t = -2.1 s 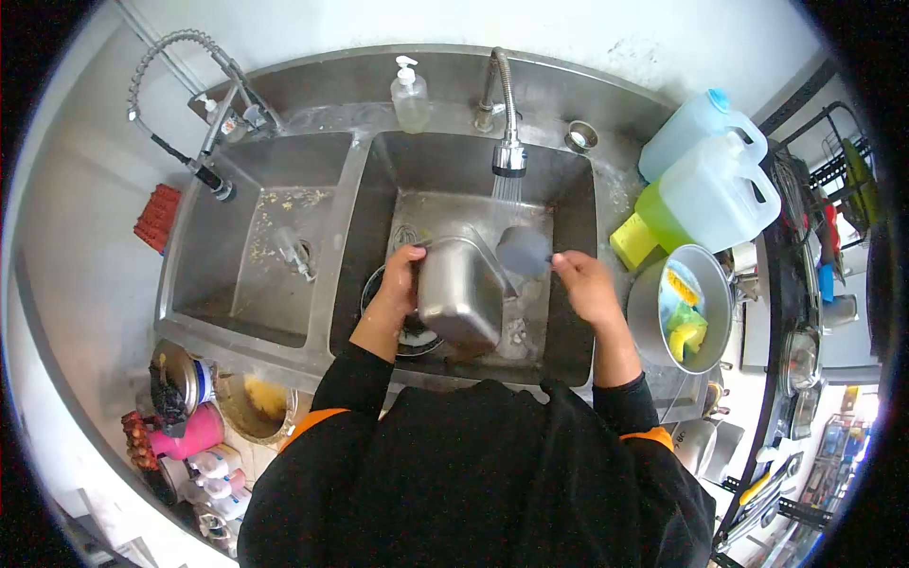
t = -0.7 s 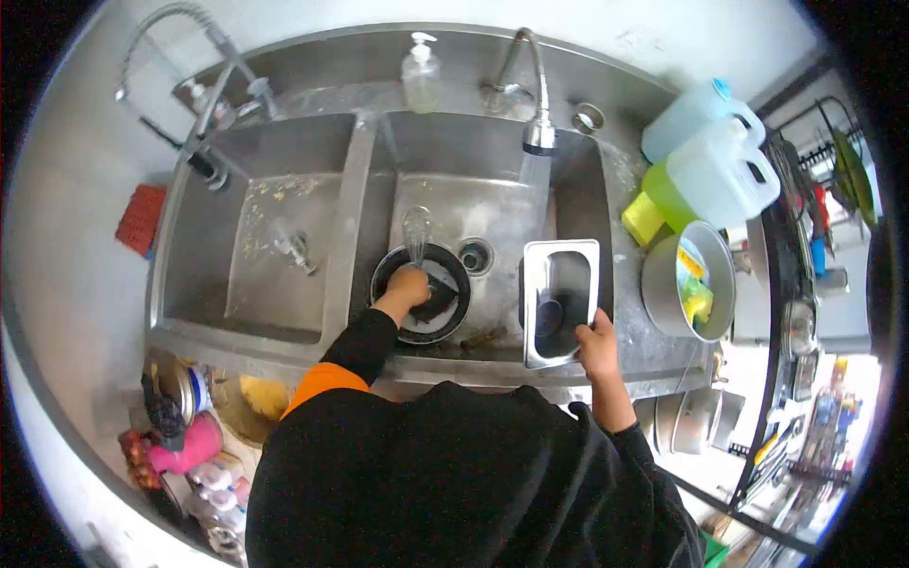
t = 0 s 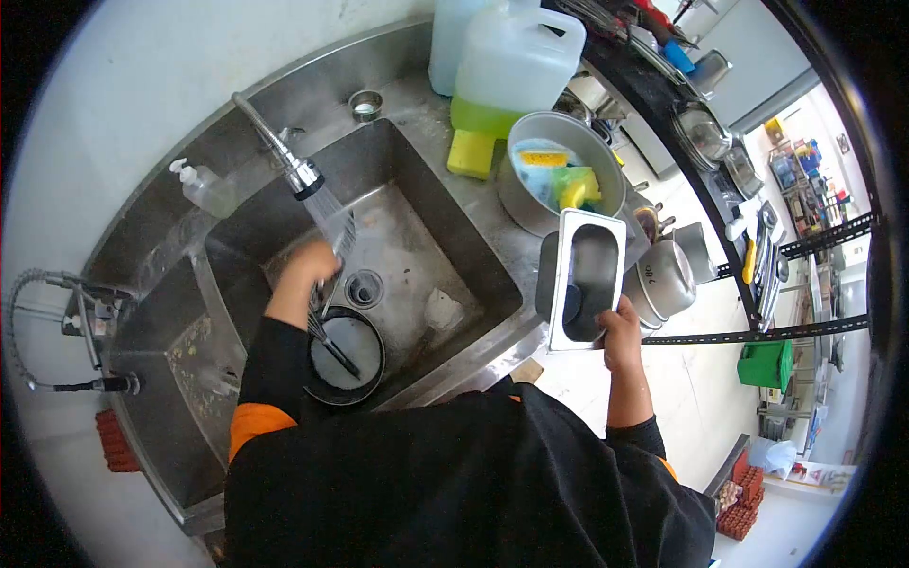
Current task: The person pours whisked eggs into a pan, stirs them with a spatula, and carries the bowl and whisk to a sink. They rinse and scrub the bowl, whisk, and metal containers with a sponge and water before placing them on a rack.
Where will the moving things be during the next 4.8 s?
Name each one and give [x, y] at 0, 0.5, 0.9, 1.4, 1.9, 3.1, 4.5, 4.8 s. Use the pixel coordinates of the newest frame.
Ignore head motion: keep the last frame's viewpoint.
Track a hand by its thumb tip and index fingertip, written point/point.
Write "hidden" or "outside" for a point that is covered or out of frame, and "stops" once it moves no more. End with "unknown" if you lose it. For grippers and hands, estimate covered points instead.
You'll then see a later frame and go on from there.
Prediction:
rectangular steel container: [582, 280] [662, 254] [658, 228] [654, 222] [653, 214] [646, 208] [637, 214] [636, 215]
small gray measuring scoop: [572, 304] [653, 274] [650, 248] [647, 240] [648, 233] [648, 224] [635, 233] [633, 232]
rectangular steel lid: [334, 263] [343, 195] [326, 244] [338, 250] [359, 194] [373, 255] [362, 264] [364, 265]
left hand: [336, 266]/[327, 265] [311, 210]/[316, 210] [298, 249]/[309, 245] [343, 243]/[379, 227] [353, 188]/[398, 175] [355, 263]/[363, 258] [336, 265]/[325, 258] [337, 267]/[326, 260]
right hand: [604, 315]/[600, 300] [669, 282]/[670, 273] [668, 257]/[666, 254] [665, 248]/[662, 242] [665, 244]/[665, 236] [658, 227]/[654, 231] [653, 232]/[649, 229] [650, 234]/[647, 229]

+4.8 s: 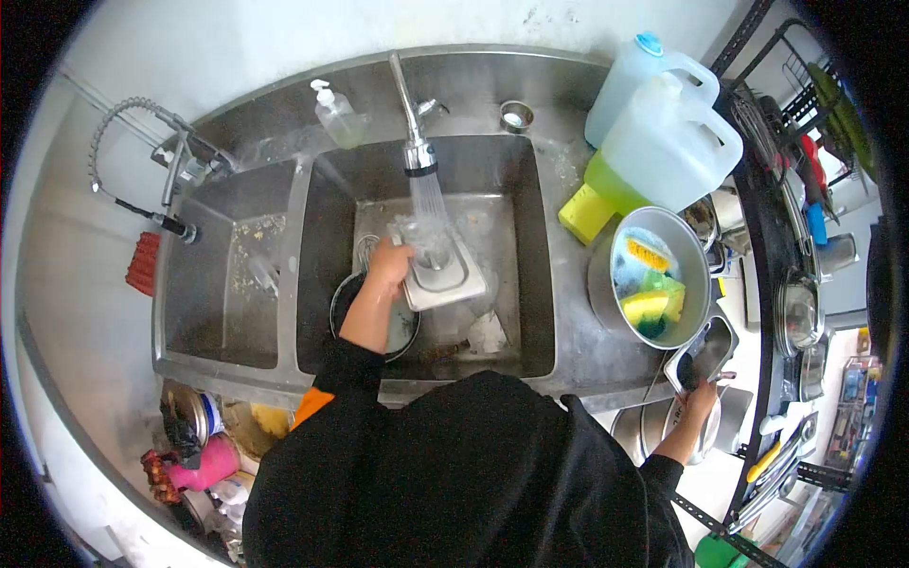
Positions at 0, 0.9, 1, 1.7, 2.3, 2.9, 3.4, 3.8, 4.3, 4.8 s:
rectangular steel lid: [436, 260] [415, 244] [425, 245] [435, 244] [439, 266] [422, 240] [438, 210] [435, 223] [429, 227] [425, 292]
left hand: [411, 249]/[407, 237] [399, 227]/[383, 215] [420, 226]/[394, 218] [434, 229]/[401, 219] [442, 244]/[445, 239] [413, 223]/[413, 204] [434, 189]/[423, 185] [413, 199]/[418, 193] [392, 208]/[400, 203] [389, 265]/[402, 252]
right hand: [701, 381]/[701, 374] [702, 377]/[701, 372] [702, 378]/[700, 376] [703, 375]/[698, 377] [698, 374]/[696, 375] [702, 374]/[704, 376] [703, 376]/[713, 377] [705, 382]/[717, 383] [738, 392]/[747, 402] [449, 341]/[458, 305]

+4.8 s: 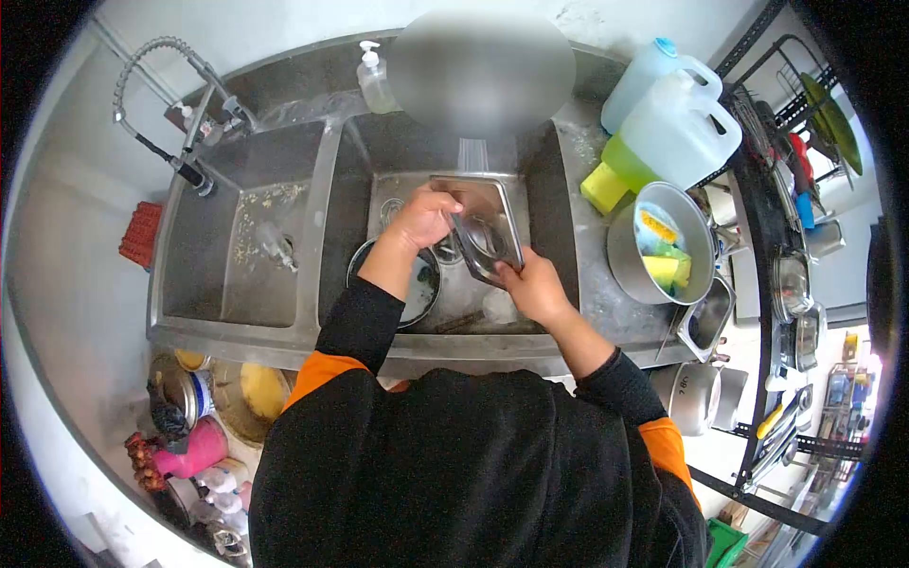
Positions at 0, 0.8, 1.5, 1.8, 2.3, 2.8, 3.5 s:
rectangular steel lid: [480, 230] [735, 319] [707, 315] stops
steel wire whisk: hidden [408, 241] [495, 209] [475, 199] [491, 193] [455, 178] [512, 269]
translucent plastic container: hidden hidden hidden hidden hidden [395, 275] [456, 250]
left hand: [452, 199]/[463, 189] [424, 222]/[405, 195] [483, 154]/[496, 160] [476, 155]/[476, 152] [458, 132]/[477, 144] [432, 307]/[417, 295] [455, 223]/[449, 222]
right hand: [505, 276]/[512, 243] [735, 340]/[743, 346] [714, 328]/[723, 329] [742, 331]/[749, 338] [493, 234]/[513, 211] [455, 164]/[452, 168] [554, 322]/[555, 294]

